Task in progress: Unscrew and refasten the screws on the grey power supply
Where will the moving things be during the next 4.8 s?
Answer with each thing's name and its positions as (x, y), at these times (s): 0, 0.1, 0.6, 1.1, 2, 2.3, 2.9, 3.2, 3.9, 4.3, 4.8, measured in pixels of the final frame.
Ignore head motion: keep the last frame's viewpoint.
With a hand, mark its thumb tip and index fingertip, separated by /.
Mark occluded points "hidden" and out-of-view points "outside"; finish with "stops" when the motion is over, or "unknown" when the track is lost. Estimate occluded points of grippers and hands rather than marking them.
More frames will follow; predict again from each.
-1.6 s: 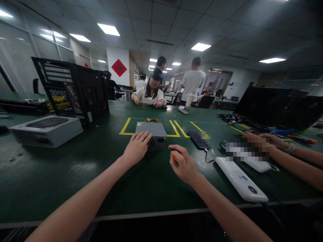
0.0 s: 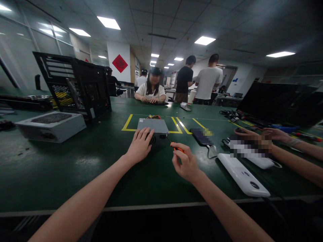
orange and black screwdriver: (174, 147) (175, 147) (176, 146) (176, 145) (176, 148) (178, 153) (177, 150) (178, 149) stops
left hand: (150, 144)/(154, 131) (150, 144)/(154, 131) (151, 144)/(154, 131) (155, 148)/(164, 138) (158, 148)/(165, 139) stops

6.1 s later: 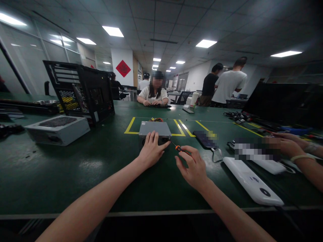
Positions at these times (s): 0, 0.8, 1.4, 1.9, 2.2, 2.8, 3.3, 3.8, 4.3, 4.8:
orange and black screwdriver: (180, 150) (179, 156) (180, 155) (179, 156) (179, 157) (179, 159) (180, 156) (180, 153) stops
right hand: (180, 159)/(178, 154) (179, 161)/(179, 155) (178, 163)/(177, 158) (179, 164)/(177, 161) (179, 165)/(177, 160) (175, 165)/(175, 163) (179, 162)/(179, 157) (180, 161)/(177, 157) stops

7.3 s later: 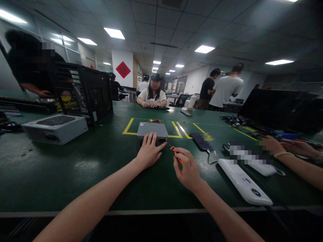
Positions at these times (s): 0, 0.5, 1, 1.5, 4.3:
grey power supply with coloured wires: (153, 132) (153, 132) (153, 132) (153, 132) (29, 164)
orange and black screwdriver: (175, 153) (175, 153) (176, 151) (176, 153) (67, 169)
right hand: (176, 159)/(174, 156) (176, 159)/(174, 156) (177, 158)/(175, 154) (178, 159)/(174, 154) (18, 210)/(66, 144)

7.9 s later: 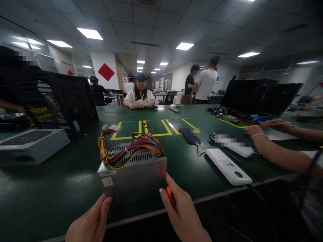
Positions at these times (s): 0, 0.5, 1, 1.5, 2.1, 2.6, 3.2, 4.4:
grey power supply with coloured wires: (134, 173) (140, 154) (141, 146) (144, 150) (144, 139) (142, 133) stops
orange and black screwdriver: (170, 195) (168, 169) (167, 160) (168, 159) (178, 167) (171, 163) (171, 148) (173, 142)
right hand: (162, 190)/(161, 170) (162, 164)/(162, 149) (162, 155)/(161, 146) (163, 152)/(163, 146) (160, 136)/(159, 134) (155, 131)/(155, 129) (167, 130)/(164, 134) (175, 127)/(171, 130)

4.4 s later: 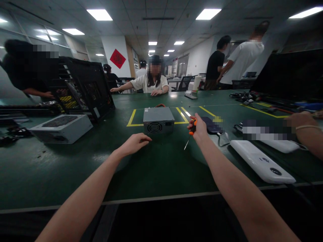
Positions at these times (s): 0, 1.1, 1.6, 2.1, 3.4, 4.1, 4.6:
orange and black screwdriver: (192, 130) (193, 130) (188, 130) (185, 133) (209, 194) (206, 195) (184, 180)
left hand: (148, 143)/(152, 141) (153, 143)/(153, 143) (157, 143)/(159, 140) (159, 147)/(159, 145) (171, 158)/(170, 158) (172, 158)/(172, 156) (169, 156)/(171, 150)
right hand: (196, 114)/(191, 117) (198, 110)/(194, 116) (193, 112)/(190, 117) (185, 119)/(181, 130) (249, 201)/(197, 199) (229, 209)/(207, 215) outside

